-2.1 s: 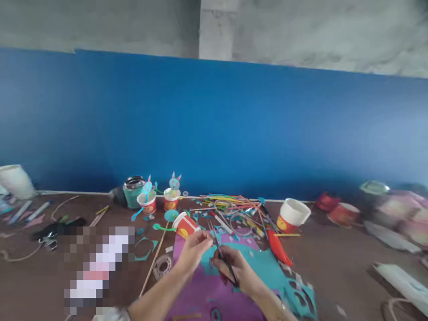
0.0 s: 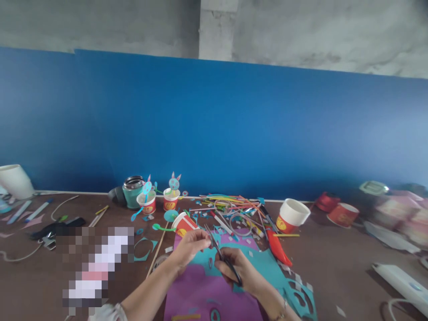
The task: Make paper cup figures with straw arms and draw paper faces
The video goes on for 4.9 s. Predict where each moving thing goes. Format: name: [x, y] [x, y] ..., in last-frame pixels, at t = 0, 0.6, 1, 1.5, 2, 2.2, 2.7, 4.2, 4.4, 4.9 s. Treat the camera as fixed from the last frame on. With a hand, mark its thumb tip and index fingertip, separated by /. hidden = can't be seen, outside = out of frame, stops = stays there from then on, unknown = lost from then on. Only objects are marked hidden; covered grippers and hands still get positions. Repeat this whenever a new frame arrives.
black-handled scissors: [222, 255] [222, 258] [229, 256] [232, 246] [233, 247] [236, 253] stops
small pink paper cutout: [211, 239] [210, 245] [208, 246] [209, 244] [211, 242] [213, 241] hidden [218, 251] stops
left hand: [213, 243]/[209, 244] [209, 248]/[208, 249] [208, 248]/[206, 249] [211, 249]/[206, 250] [212, 242]/[211, 249] [214, 242]/[214, 252] [205, 267]/[213, 258] [218, 255]/[214, 255] [219, 252]/[214, 255] [221, 251]/[215, 257]
right hand: [213, 261]/[217, 269] [215, 267]/[218, 272] [220, 260]/[221, 259] [229, 250]/[230, 245] [232, 252]/[233, 240] [226, 245]/[225, 247] [224, 251]/[226, 258] [220, 249]/[221, 257] stops

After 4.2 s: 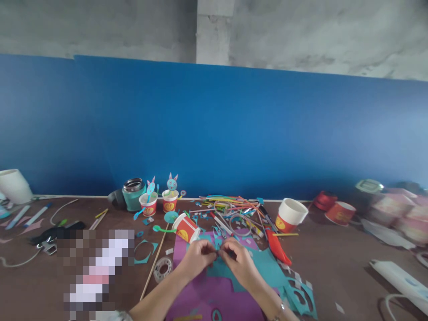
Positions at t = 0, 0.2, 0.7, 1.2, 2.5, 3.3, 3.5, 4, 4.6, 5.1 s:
red paper cup figure with green straw arms: [186, 228] [186, 228] [186, 228] [186, 228] [228, 246] [211, 255] [210, 254] [204, 252] [205, 249] [193, 244]
thin white tape roll: [239, 225] [239, 225] [239, 225] [239, 225] [239, 225] [239, 225] [239, 225] [239, 225] [241, 226] [229, 227]
left hand: [219, 256]/[215, 256] [219, 252]/[214, 256] [221, 251]/[215, 258] [216, 248]/[213, 252] [206, 235]/[205, 226] [210, 231]/[205, 236] [209, 231]/[205, 233] [202, 226]/[198, 227] [207, 238]/[197, 214] [192, 236]/[198, 216]
right hand: [221, 250]/[222, 257] [220, 249]/[221, 256] [221, 248]/[222, 257] [222, 252]/[222, 259] [237, 245]/[222, 239] [209, 268]/[207, 250] [207, 269]/[209, 254] [215, 255]/[213, 243] [242, 236]/[238, 234] [230, 238]/[230, 244]

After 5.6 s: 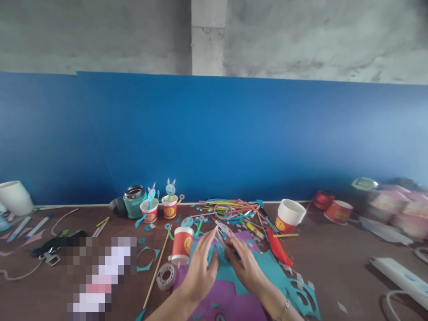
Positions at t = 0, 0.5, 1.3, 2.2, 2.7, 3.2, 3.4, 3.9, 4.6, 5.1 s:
thin white tape roll: [223, 234] [224, 236] [223, 241] [222, 244] [221, 245] [246, 232] [244, 233] [231, 232] stops
small pink paper cutout: hidden hidden hidden hidden hidden [217, 244] [217, 244] [221, 244] [223, 251] [223, 250]
left hand: [214, 253]/[218, 233] [218, 257]/[224, 246] [218, 252]/[220, 254] [215, 253]/[221, 254] [216, 254]/[221, 258] [214, 243]/[217, 249] [215, 242]/[218, 248] [218, 246]/[222, 246] [213, 266]/[214, 259] [209, 260]/[216, 253]
right hand: [226, 249]/[224, 253] [226, 248]/[220, 246] [224, 254]/[220, 262] [222, 253]/[226, 272] [221, 253]/[234, 271] [240, 237]/[236, 239] [239, 240]/[237, 232] [223, 246]/[223, 250] [223, 251]/[223, 258] [224, 250]/[224, 255]

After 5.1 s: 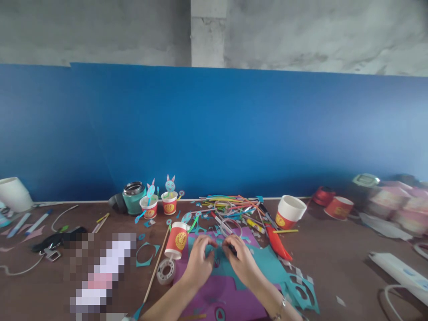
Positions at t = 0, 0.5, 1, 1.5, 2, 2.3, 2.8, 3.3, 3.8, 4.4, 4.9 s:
small teal paper ear: [216, 262] [216, 262] [216, 262] [216, 262] [216, 262] [216, 262] [216, 262] [217, 256] [217, 250] stops
left hand: [209, 255]/[216, 249] [215, 254]/[220, 249] [218, 244]/[217, 251] [219, 242]/[218, 249] [220, 245]/[222, 253] [220, 245]/[222, 253] [214, 242]/[219, 244] [213, 262]/[216, 254] [214, 250]/[218, 252] [215, 246]/[218, 246] [214, 245]/[217, 245]
right hand: [224, 246]/[224, 251] [222, 248]/[222, 253] [225, 244]/[224, 251] [224, 248]/[223, 249] [223, 248]/[220, 251] [224, 249]/[220, 252] [227, 247]/[225, 251] [225, 244]/[225, 249] [224, 248]/[226, 253] [220, 254]/[223, 260] [218, 252]/[222, 252]

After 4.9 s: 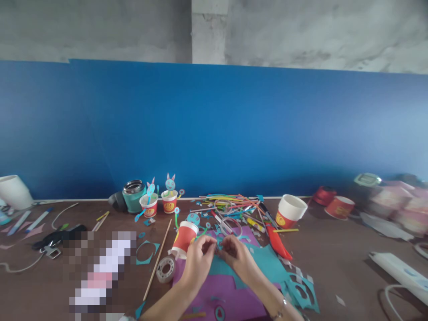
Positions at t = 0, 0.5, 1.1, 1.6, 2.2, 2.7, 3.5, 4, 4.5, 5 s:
thin white tape roll: [231, 227] [231, 227] [231, 227] [231, 227] [231, 227] [232, 229] [220, 238] [222, 237] stops
left hand: [214, 243]/[217, 244] [218, 244]/[218, 252] [217, 243]/[219, 252] [216, 242]/[217, 250] [215, 243]/[215, 249] [208, 258]/[216, 247] [208, 241]/[209, 226] [214, 243]/[210, 225] [216, 245]/[214, 231] [210, 238]/[214, 238]
right hand: [218, 251]/[222, 251] [219, 248]/[220, 254] [220, 246]/[223, 258] [225, 251]/[226, 256] [231, 242]/[226, 242] [234, 238]/[232, 239] [223, 253]/[228, 265] [222, 256]/[213, 258] [224, 250]/[213, 248] [238, 235]/[232, 229]

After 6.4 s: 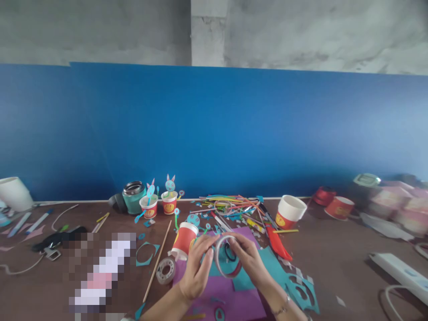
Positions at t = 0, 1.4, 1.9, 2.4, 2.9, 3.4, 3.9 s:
thin white tape roll: [228, 256] [224, 241] [226, 238] [227, 239] [222, 243] [249, 231] [253, 240]
left hand: [211, 254]/[217, 239] [219, 243]/[219, 244] [218, 245]/[221, 241] [218, 248]/[220, 250] [218, 251]/[222, 255] [212, 236]/[213, 243] [217, 241]/[219, 245]
right hand: [229, 239]/[221, 237] [222, 247]/[219, 247] [225, 248]/[221, 255] [224, 250]/[223, 258] [222, 251]/[230, 270] [242, 235]/[238, 237] [222, 243]/[221, 248]

